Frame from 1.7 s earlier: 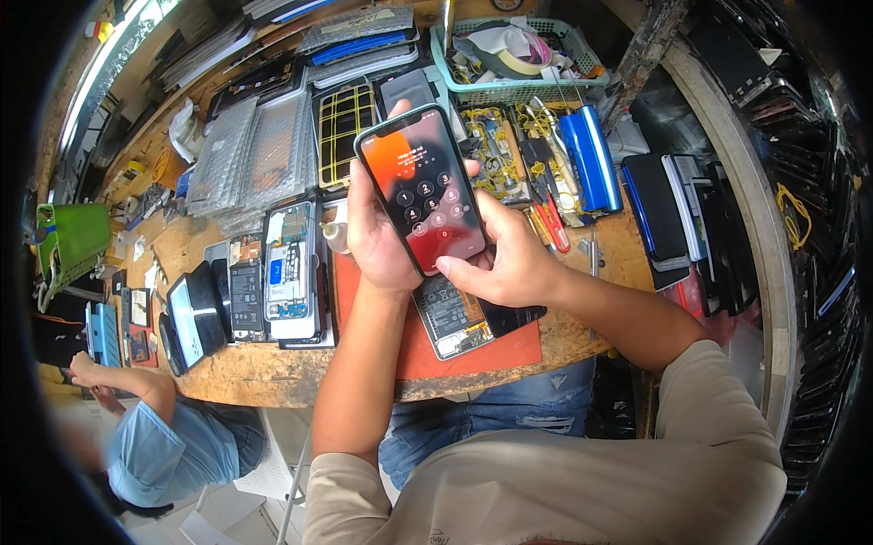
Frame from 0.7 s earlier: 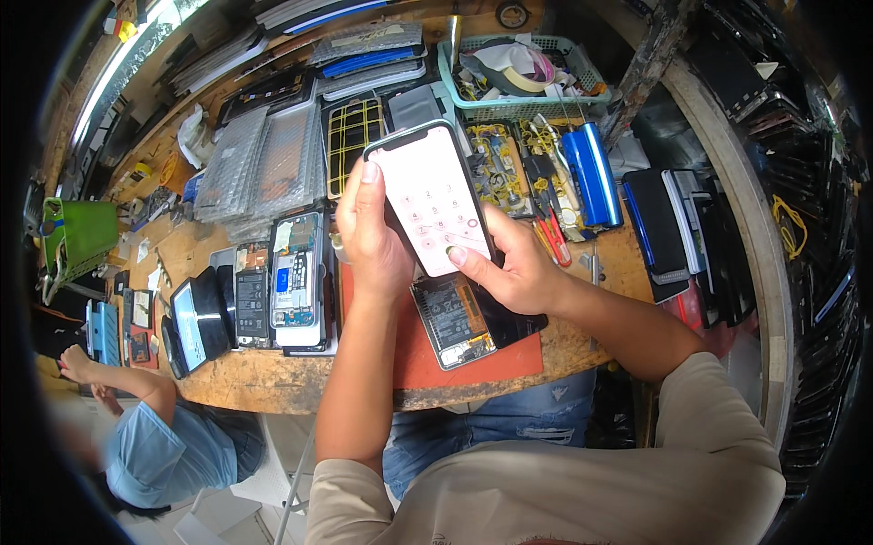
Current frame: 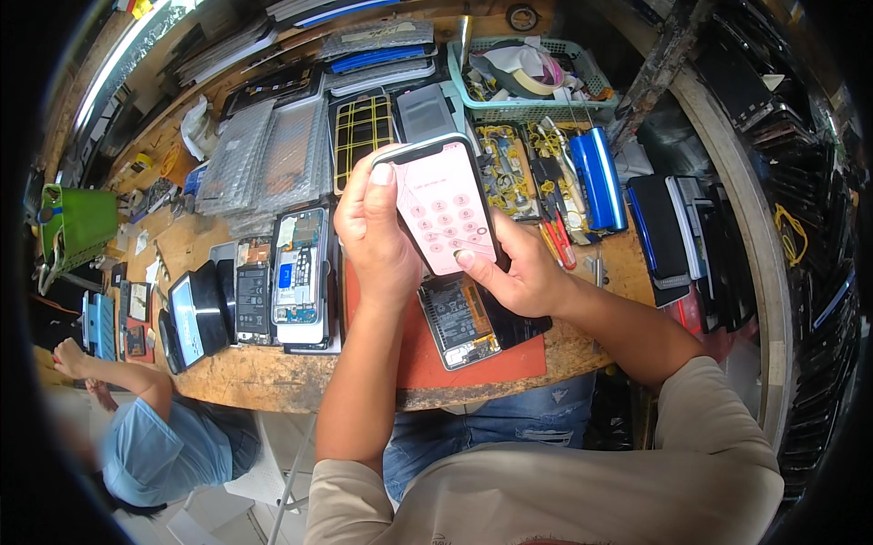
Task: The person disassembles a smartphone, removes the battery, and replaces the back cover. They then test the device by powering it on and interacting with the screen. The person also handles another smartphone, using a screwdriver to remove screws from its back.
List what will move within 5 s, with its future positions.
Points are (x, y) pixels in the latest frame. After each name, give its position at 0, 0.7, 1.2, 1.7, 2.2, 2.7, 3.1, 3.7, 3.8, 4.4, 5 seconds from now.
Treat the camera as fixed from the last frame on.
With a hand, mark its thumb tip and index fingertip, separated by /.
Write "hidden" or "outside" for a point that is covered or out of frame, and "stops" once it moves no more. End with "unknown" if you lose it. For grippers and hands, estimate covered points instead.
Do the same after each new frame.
mint green smartphone: (439, 207) (439, 207) (439, 206) (439, 208) (439, 209) (463, 197) (506, 135) (456, 143) (462, 146) (545, 107) (513, 123)
left hand: (383, 171)/(401, 144) (390, 177)/(405, 151) (385, 174)/(412, 149) (372, 169)/(407, 148) (385, 174)/(409, 145) (411, 173)/(430, 146) (497, 174)/(490, 166) (424, 162)/(448, 173) (431, 167)/(452, 183) (455, 248)/(453, 233) (430, 276)/(426, 255)
right hand: (462, 257)/(462, 232) (463, 258)/(459, 229) (463, 257)/(457, 229) (462, 261)/(454, 233) (463, 260)/(453, 233) (481, 251)/(471, 227) (512, 192)/(506, 171) (506, 164)/(483, 177) (499, 164)/(478, 173) (515, 133)/(554, 97) (493, 159)/(536, 107)

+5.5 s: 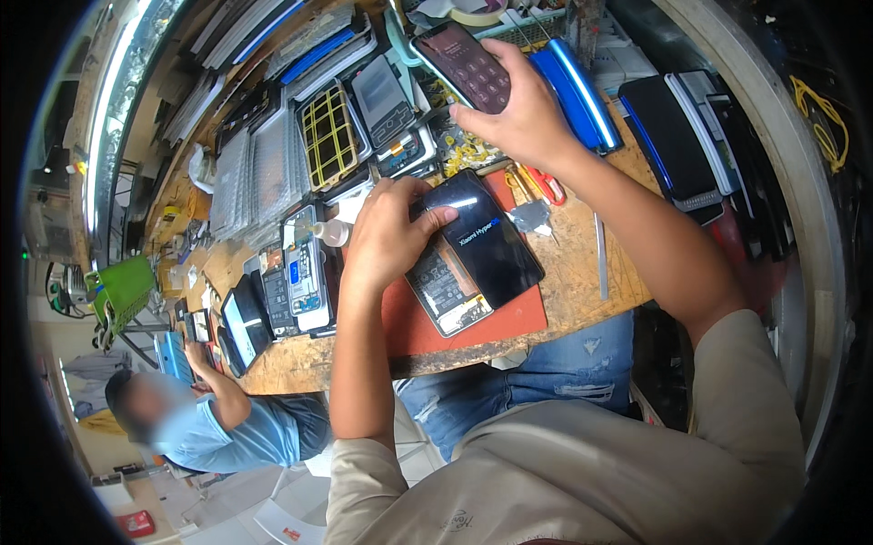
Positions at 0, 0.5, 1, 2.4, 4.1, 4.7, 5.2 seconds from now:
mint green smartphone: (462, 68) (466, 61) (472, 53) (437, 123) (405, 177) (402, 194) (428, 248)
opened phone with loose black screen: (467, 255) (442, 232) (305, 117) (352, 117) stops
left hand: (445, 209)/(419, 184) (384, 196)/(381, 196) (260, 122)/(267, 124) (351, 232)/(322, 225) (385, 193)/(390, 174) (337, 193)/(350, 174) (447, 280)/(428, 178)
right hand: (455, 108)/(484, 46) (455, 104)/(486, 43) (458, 91)/(493, 36) (424, 178)/(437, 98) (449, 220)/(429, 161) (458, 240)/(427, 186) (427, 237)/(411, 229)

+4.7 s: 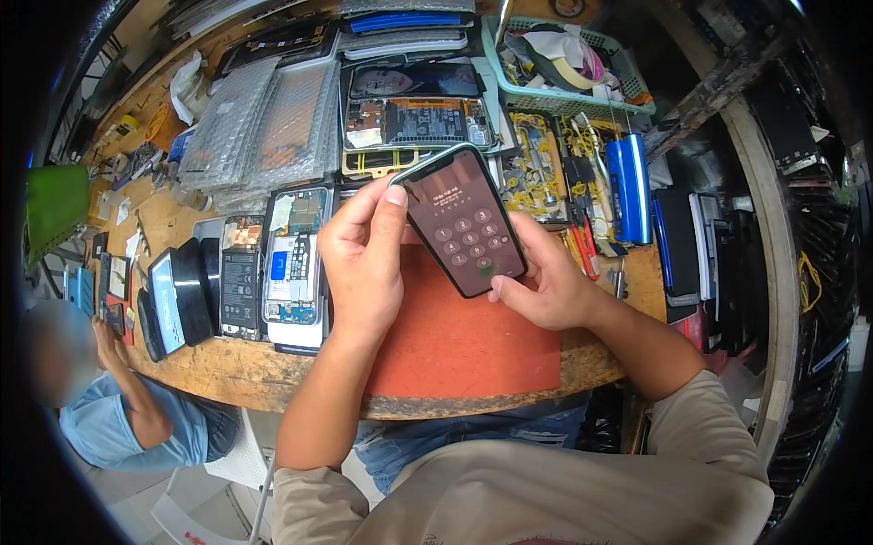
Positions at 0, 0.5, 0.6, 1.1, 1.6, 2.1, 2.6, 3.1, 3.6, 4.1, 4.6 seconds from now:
mint green smartphone: (460, 221) (480, 291) (486, 289) (412, 252) (414, 254) (449, 238) (478, 266) (415, 239) (465, 297) (454, 301) (456, 305)
silver precision screwdriver: hidden hidden hidden hidden hidden (592, 147) (597, 157) (502, 263) (513, 228) (532, 214) (538, 226)
left hand: (391, 191)/(406, 174) (476, 325)/(519, 222) (467, 311)/(508, 217) (371, 209)/(434, 167) (320, 203)/(438, 155) (493, 269)/(451, 186) (491, 293)/(470, 219) (457, 250)/(424, 180) (499, 304)/(467, 266) (496, 304)/(461, 270) (496, 308)/(465, 275)
right hand: (496, 286)/(478, 220) (486, 280)/(458, 263) (501, 271)/(469, 257) (547, 204)/(552, 161) (530, 207)/(535, 190) (578, 158)/(596, 140) (583, 150)/(591, 132) (498, 252)/(504, 239) (507, 221)/(512, 201) (537, 188)/(526, 177) (545, 205)/(519, 197)

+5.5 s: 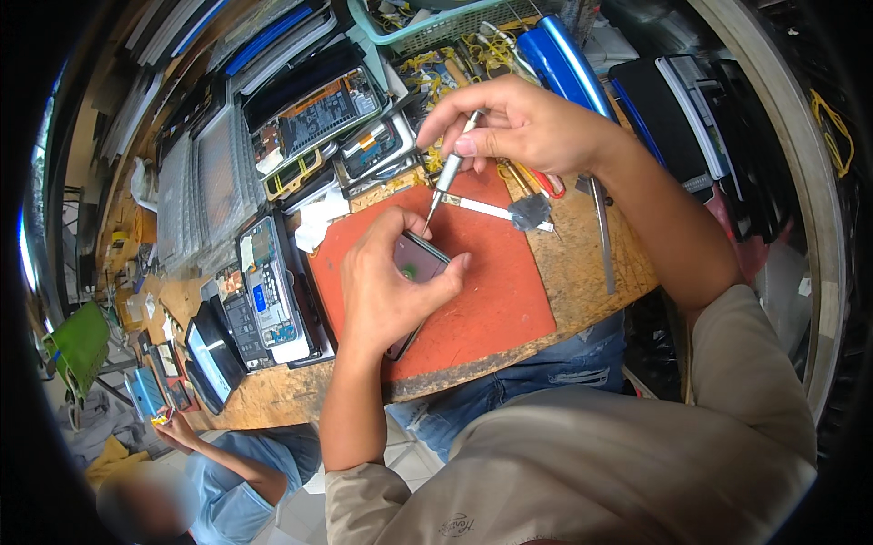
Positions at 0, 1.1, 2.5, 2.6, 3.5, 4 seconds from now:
right hand: (453, 150)/(425, 146) (461, 156)/(443, 164) (465, 167)/(425, 148) (460, 155)/(406, 126) (460, 144)/(421, 132) (459, 156)/(421, 144)

